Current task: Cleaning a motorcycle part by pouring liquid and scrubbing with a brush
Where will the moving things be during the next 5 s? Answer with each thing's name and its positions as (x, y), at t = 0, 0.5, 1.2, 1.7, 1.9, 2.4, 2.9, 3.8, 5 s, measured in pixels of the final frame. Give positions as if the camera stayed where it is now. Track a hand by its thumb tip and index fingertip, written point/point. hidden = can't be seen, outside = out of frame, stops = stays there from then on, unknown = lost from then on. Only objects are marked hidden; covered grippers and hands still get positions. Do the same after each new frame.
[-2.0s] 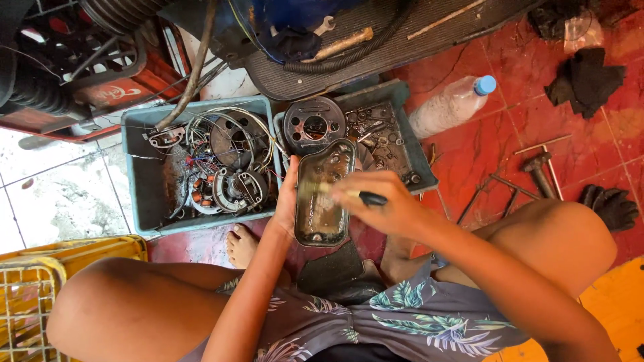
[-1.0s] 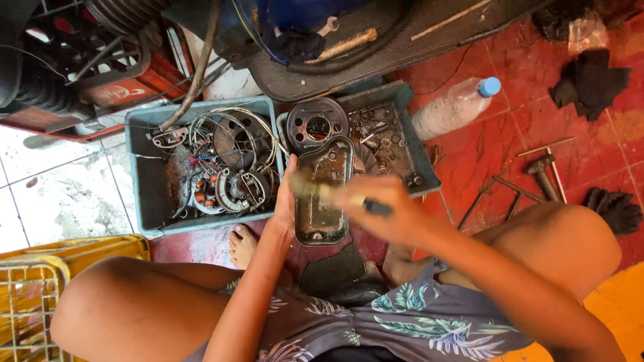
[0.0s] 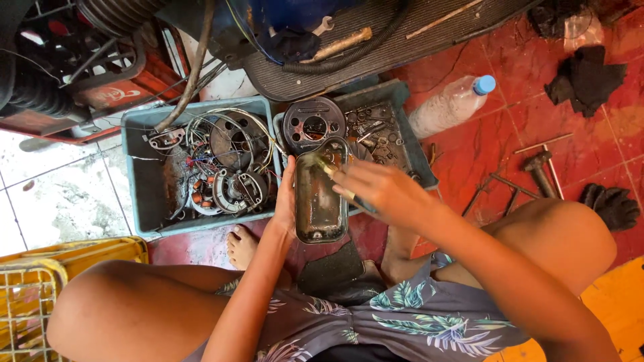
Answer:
small black-tipped paintbrush: (343, 184) (348, 169) (352, 192) (352, 170) (347, 207) (345, 215) (346, 207) (340, 205) (344, 216)
left hand: (291, 158)/(327, 165) (297, 156)/(335, 168) (313, 158)/(334, 167) (301, 151)/(327, 158) (302, 157)/(314, 162) (296, 152)/(320, 159) (295, 154)/(322, 165) (308, 162)/(322, 164) (307, 162)/(314, 157)
right hand: (341, 193)/(331, 182) (345, 184)/(341, 180) (342, 194)/(341, 203) (346, 179)/(338, 175) (343, 213)/(335, 216) (337, 217)/(334, 221) (340, 216)/(334, 219) (338, 215)/(340, 219) (340, 225)/(337, 226)

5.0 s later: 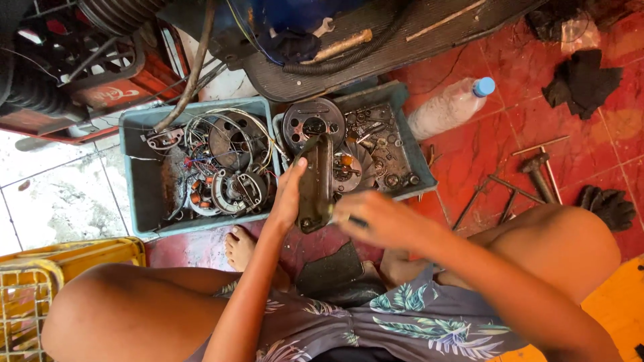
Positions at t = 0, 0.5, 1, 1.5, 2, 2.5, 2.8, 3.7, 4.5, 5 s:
small black-tipped paintbrush: (343, 216) (346, 212) (342, 210) (345, 214) (344, 222) (342, 231) (351, 185) (357, 176) (344, 218) (345, 210)
left hand: (307, 162)/(313, 157) (302, 161)/(312, 155) (292, 159)/(301, 160) (305, 160)/(313, 160) (302, 167)/(309, 170) (298, 167)/(308, 168) (313, 169)/(323, 177) (306, 166)/(329, 176) (306, 158)/(303, 165) (292, 161)/(313, 173)
right hand: (340, 225)/(337, 227) (345, 220)/(342, 223) (345, 220)/(336, 217) (343, 220)/(332, 221) (345, 232)/(334, 232) (338, 238)/(331, 239) (352, 198)/(347, 196) (350, 181)/(344, 177) (337, 227)/(327, 230) (338, 218)/(326, 217)

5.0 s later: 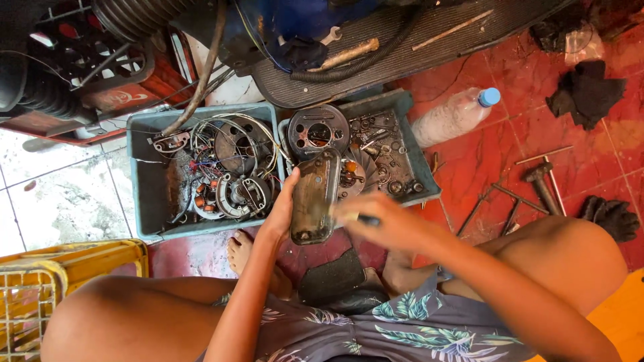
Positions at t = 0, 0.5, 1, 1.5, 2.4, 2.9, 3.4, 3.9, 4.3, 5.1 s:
oily metal engine cover: (314, 197) (321, 200) (323, 202) (327, 206) (323, 202) (326, 204) (324, 203) (318, 199) (329, 201) (317, 200)
small black-tipped paintbrush: (350, 217) (357, 204) (361, 199) (357, 197) (360, 198) (356, 197) (349, 212) (342, 225) (358, 188) (342, 184)
left hand: (298, 168)/(318, 179) (306, 169)/(324, 179) (311, 166)/(330, 176) (323, 171)/(336, 180) (309, 162)/(327, 173) (315, 167)/(335, 178) (329, 170)/(336, 170) (313, 175)/(321, 166) (325, 182)/(335, 170) (308, 168)/(308, 164)
right hand: (344, 225)/(332, 224) (348, 212)/(338, 212) (353, 202)/(351, 202) (354, 205)/(347, 198) (353, 207)/(344, 205) (354, 205)/(346, 201) (349, 222)/(335, 215) (344, 235)/(334, 230) (362, 201)/(348, 190) (345, 200)/(337, 192)

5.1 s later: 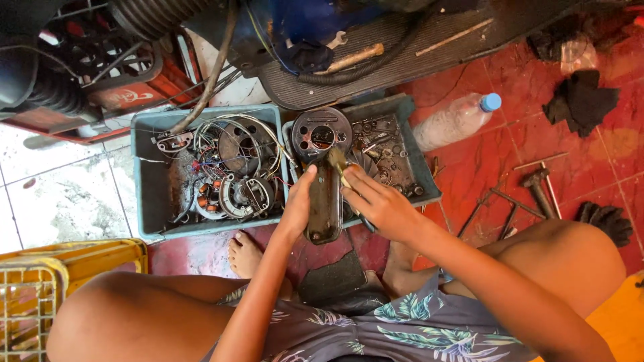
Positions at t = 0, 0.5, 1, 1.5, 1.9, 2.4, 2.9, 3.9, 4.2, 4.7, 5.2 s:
small black-tipped paintbrush: (349, 184) (353, 206) (346, 232) (355, 206) (353, 209) (357, 216) (354, 221) (356, 216) (354, 218) (350, 220) (364, 197)
left hand: (316, 167)/(315, 164) (330, 172)/(337, 169) (324, 171)/(332, 161) (302, 176)/(309, 165) (300, 170)/(307, 162) (301, 176)/(307, 166) (303, 175)/(307, 165) (308, 179)/(311, 168) (309, 177)/(313, 167) (298, 164)/(322, 173) (309, 170)/(338, 179)
right hand: (352, 200)/(344, 191) (345, 211)/(337, 212) (339, 239)/(332, 243) (346, 212)/(339, 207) (343, 217)/(337, 218) (353, 224)/(346, 227) (354, 226)/(348, 228) (349, 222)/(341, 225) (346, 221)/(339, 225) (346, 223)/(337, 226) (351, 201)/(341, 198)

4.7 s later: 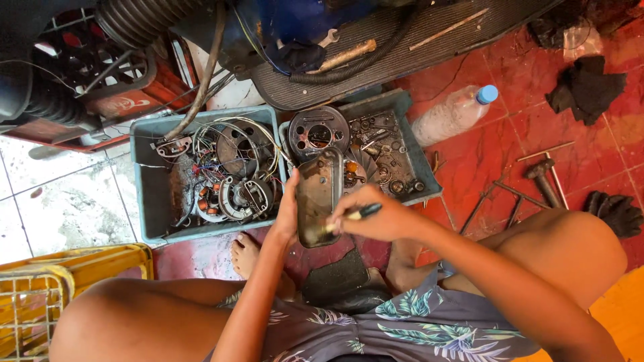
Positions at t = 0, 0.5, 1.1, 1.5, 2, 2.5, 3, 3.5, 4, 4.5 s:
oily metal engine cover: (319, 198) (325, 207) (322, 209) (327, 209) (327, 204) (321, 195) (318, 198) (326, 202) stops
small black-tipped paintbrush: (344, 220) (355, 197) (339, 247) (355, 204) (348, 210) (338, 218) (340, 230) (353, 216) (355, 203) (347, 210)
left hand: (291, 166)/(318, 173) (304, 172)/(334, 179) (308, 173)/(331, 181) (313, 172)/(342, 180) (306, 167)/(329, 172) (290, 167)/(320, 170) (288, 166)/(324, 177) (303, 162)/(335, 171) (302, 168)/(331, 173) (307, 166)/(337, 174)
right hand: (340, 224)/(331, 227) (342, 202)/(332, 199) (327, 255)/(315, 252) (348, 205)/(350, 199) (340, 217)/(328, 210) (333, 227)/(317, 218) (337, 239)/(324, 241) (346, 226)/(338, 226) (344, 206)/(335, 203) (336, 214)/(327, 211)

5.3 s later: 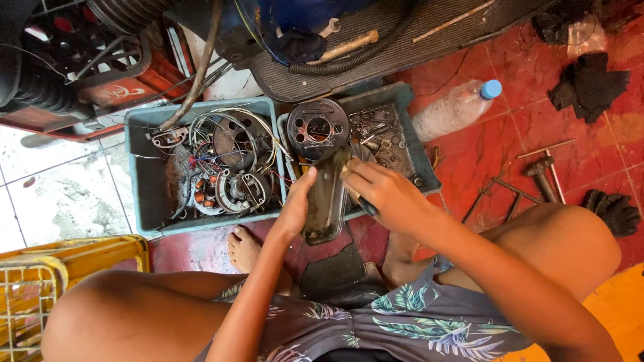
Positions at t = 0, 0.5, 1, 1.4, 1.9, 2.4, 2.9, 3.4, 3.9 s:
oily metal engine cover: (327, 197) (327, 199) (326, 198) (328, 199) (326, 198) (319, 191) (316, 190) (318, 199) (318, 203)
small black-tipped paintbrush: (354, 187) (357, 184) (352, 200) (358, 187) (354, 189) (345, 211) (342, 219) (341, 245) (335, 257)
left hand: (318, 167)/(331, 168) (328, 177)/(340, 173) (321, 171)/(332, 163) (328, 176)/(336, 168) (323, 174)/(331, 167) (313, 167)/(329, 165) (295, 159)/(324, 166) (286, 159)/(309, 169) (301, 167)/(336, 177)
right hand: (348, 191)/(342, 183) (357, 192)/(351, 190) (344, 209)/(343, 205) (357, 194)/(354, 188) (354, 198)/(351, 194) (339, 214)/(326, 208) (336, 224)/(329, 222) (328, 251)/(312, 248) (323, 267)/(307, 264)

